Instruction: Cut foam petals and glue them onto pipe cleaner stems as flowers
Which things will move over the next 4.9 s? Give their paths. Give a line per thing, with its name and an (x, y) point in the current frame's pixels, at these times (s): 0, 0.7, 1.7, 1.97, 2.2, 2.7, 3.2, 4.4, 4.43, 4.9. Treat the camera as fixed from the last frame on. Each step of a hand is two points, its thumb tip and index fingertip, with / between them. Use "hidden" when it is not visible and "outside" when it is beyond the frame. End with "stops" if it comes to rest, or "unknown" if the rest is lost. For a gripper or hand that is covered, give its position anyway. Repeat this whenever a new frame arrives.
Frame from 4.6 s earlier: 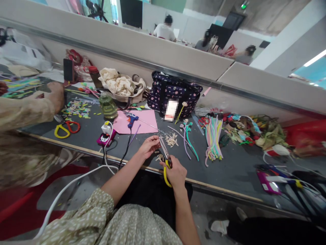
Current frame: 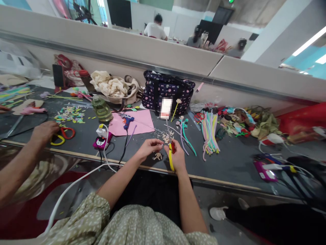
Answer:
scissors with yellow and red handles: (171, 148) (167, 157) (167, 156) (168, 156) (167, 156) (166, 157) (166, 156) (169, 155) stops
small beige foam petal: (164, 144) (157, 137) stops
left hand: (163, 147)/(163, 144) (159, 139)/(158, 136) stops
right hand: (167, 148)/(170, 142) (165, 160)/(168, 155) (164, 159)/(167, 156) (165, 158)/(169, 156) (164, 158)/(169, 154) (163, 159)/(169, 153) (164, 159)/(170, 153) (167, 159)/(172, 152) stops

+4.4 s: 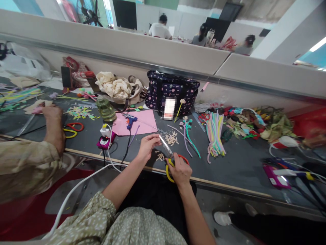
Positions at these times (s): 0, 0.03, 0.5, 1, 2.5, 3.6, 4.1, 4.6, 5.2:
right hand: (169, 160)/(174, 153) (169, 160)/(175, 153) (170, 160)/(175, 153) (170, 159)/(174, 155) (169, 160)/(174, 153) (168, 160)/(173, 154) (169, 160)/(173, 156) (171, 158)/(172, 157) (167, 161)/(171, 159)

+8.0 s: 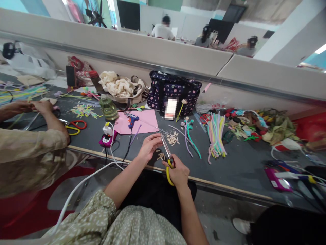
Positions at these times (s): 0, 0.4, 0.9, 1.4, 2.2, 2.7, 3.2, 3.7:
scissors with yellow and red handles: (170, 159) (170, 158) (170, 158) (170, 158) (185, 154) (191, 155) (189, 155) (177, 157)
right hand: (167, 161)/(171, 156) (168, 161)/(172, 155) (168, 161)/(173, 154) (168, 160)/(172, 155) (180, 154)/(184, 151) (187, 154)/(187, 151) (185, 154)/(187, 151) (175, 159)/(179, 155)

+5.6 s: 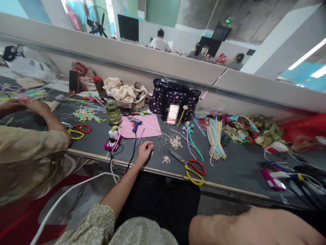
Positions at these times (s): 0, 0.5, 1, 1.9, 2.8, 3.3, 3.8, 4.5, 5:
blue hot glue gun: (137, 124) (137, 124) (137, 124) (134, 123) (147, 117) (171, 137) (194, 143) (191, 137) (189, 140)
purple pipe cleaner stem: (141, 137) (141, 137) (137, 136) (129, 135) (128, 146) (160, 145) (165, 146) (171, 137) (173, 139)
left hand: (152, 146)/(153, 145) (151, 146)/(153, 145) (145, 131)/(145, 130) (130, 129)/(129, 129) (129, 135)/(131, 135) (168, 137)/(167, 138) (175, 135)/(173, 138) (176, 127)/(176, 128) (177, 129)/(178, 131)

